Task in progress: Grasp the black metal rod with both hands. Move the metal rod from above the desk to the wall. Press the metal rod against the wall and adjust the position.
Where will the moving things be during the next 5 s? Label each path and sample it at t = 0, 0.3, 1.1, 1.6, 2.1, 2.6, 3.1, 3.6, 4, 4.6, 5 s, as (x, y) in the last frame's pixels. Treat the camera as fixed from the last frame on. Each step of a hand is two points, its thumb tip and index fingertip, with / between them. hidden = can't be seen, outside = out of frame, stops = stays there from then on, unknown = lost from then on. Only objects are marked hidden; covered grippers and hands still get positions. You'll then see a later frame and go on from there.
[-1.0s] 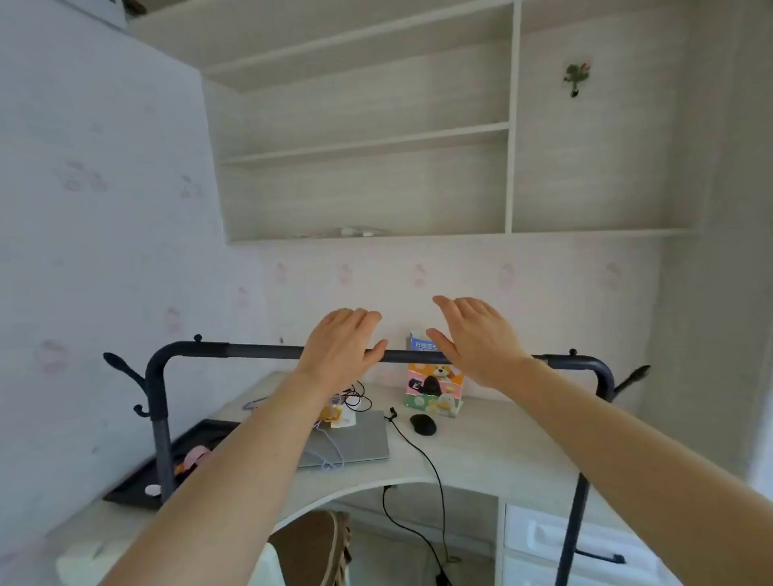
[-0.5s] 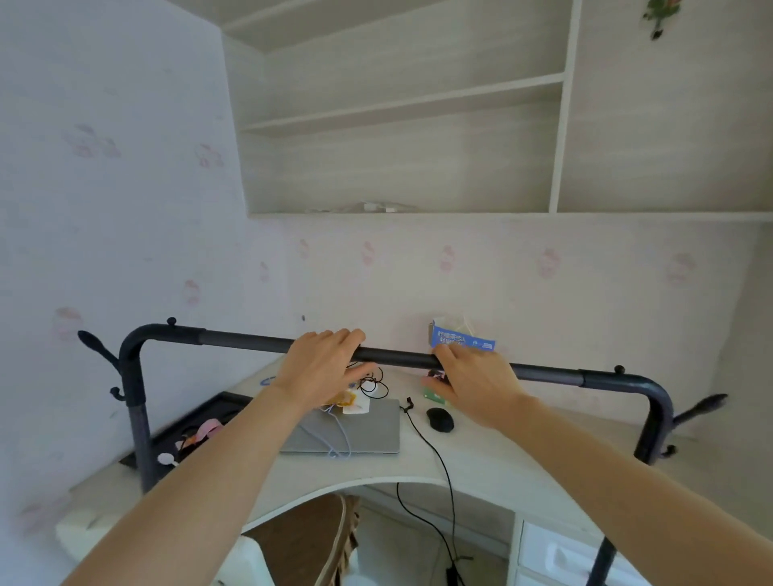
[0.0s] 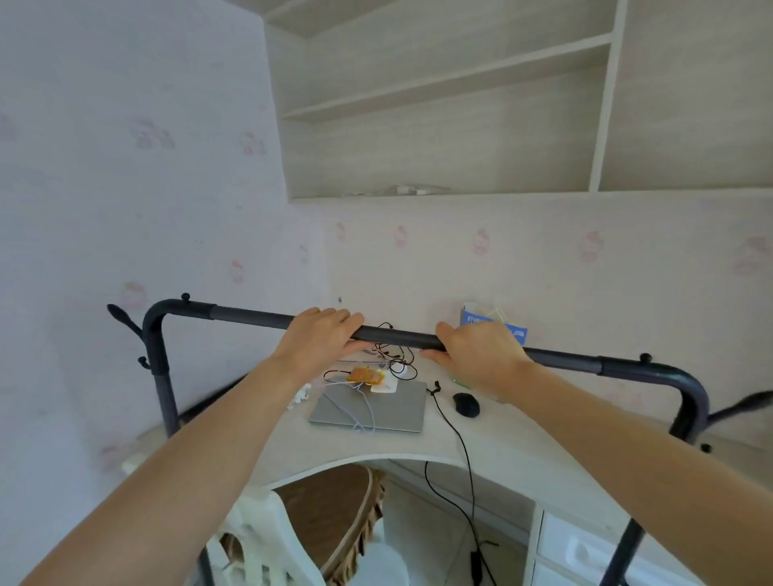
black metal clothes rack: (396, 337) (388, 316) (161, 376) outside hidden hidden hidden hidden hidden hidden hidden
left hand: (365, 344)/(342, 332) (356, 323)/(327, 313) (102, 399)/(18, 408) outside unknown
right hand: (426, 351)/(459, 342) (424, 326)/(457, 316) (217, 382)/(263, 349) outside unknown

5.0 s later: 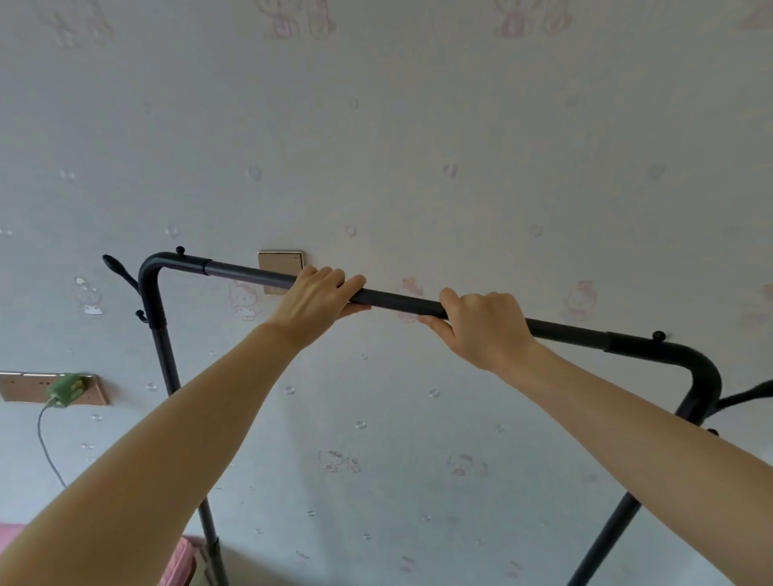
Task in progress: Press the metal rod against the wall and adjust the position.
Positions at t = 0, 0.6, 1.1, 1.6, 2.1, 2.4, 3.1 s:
black metal clothes rack: (389, 301) (397, 303) (420, 302) (403, 294) (389, 292) (375, 301) (376, 313)
left hand: (365, 299)/(350, 286) (374, 300)/(354, 296) (447, 315)/(426, 301) (427, 304)/(410, 296) (419, 299)/(403, 291) (409, 305)/(391, 297) (403, 327)/(407, 294)
right hand: (423, 315)/(460, 312) (455, 319)/(469, 315) (573, 336)/(601, 312) (547, 315)/(575, 317) (532, 309)/(556, 309) (517, 313)/(538, 310) (553, 333)/(549, 302)

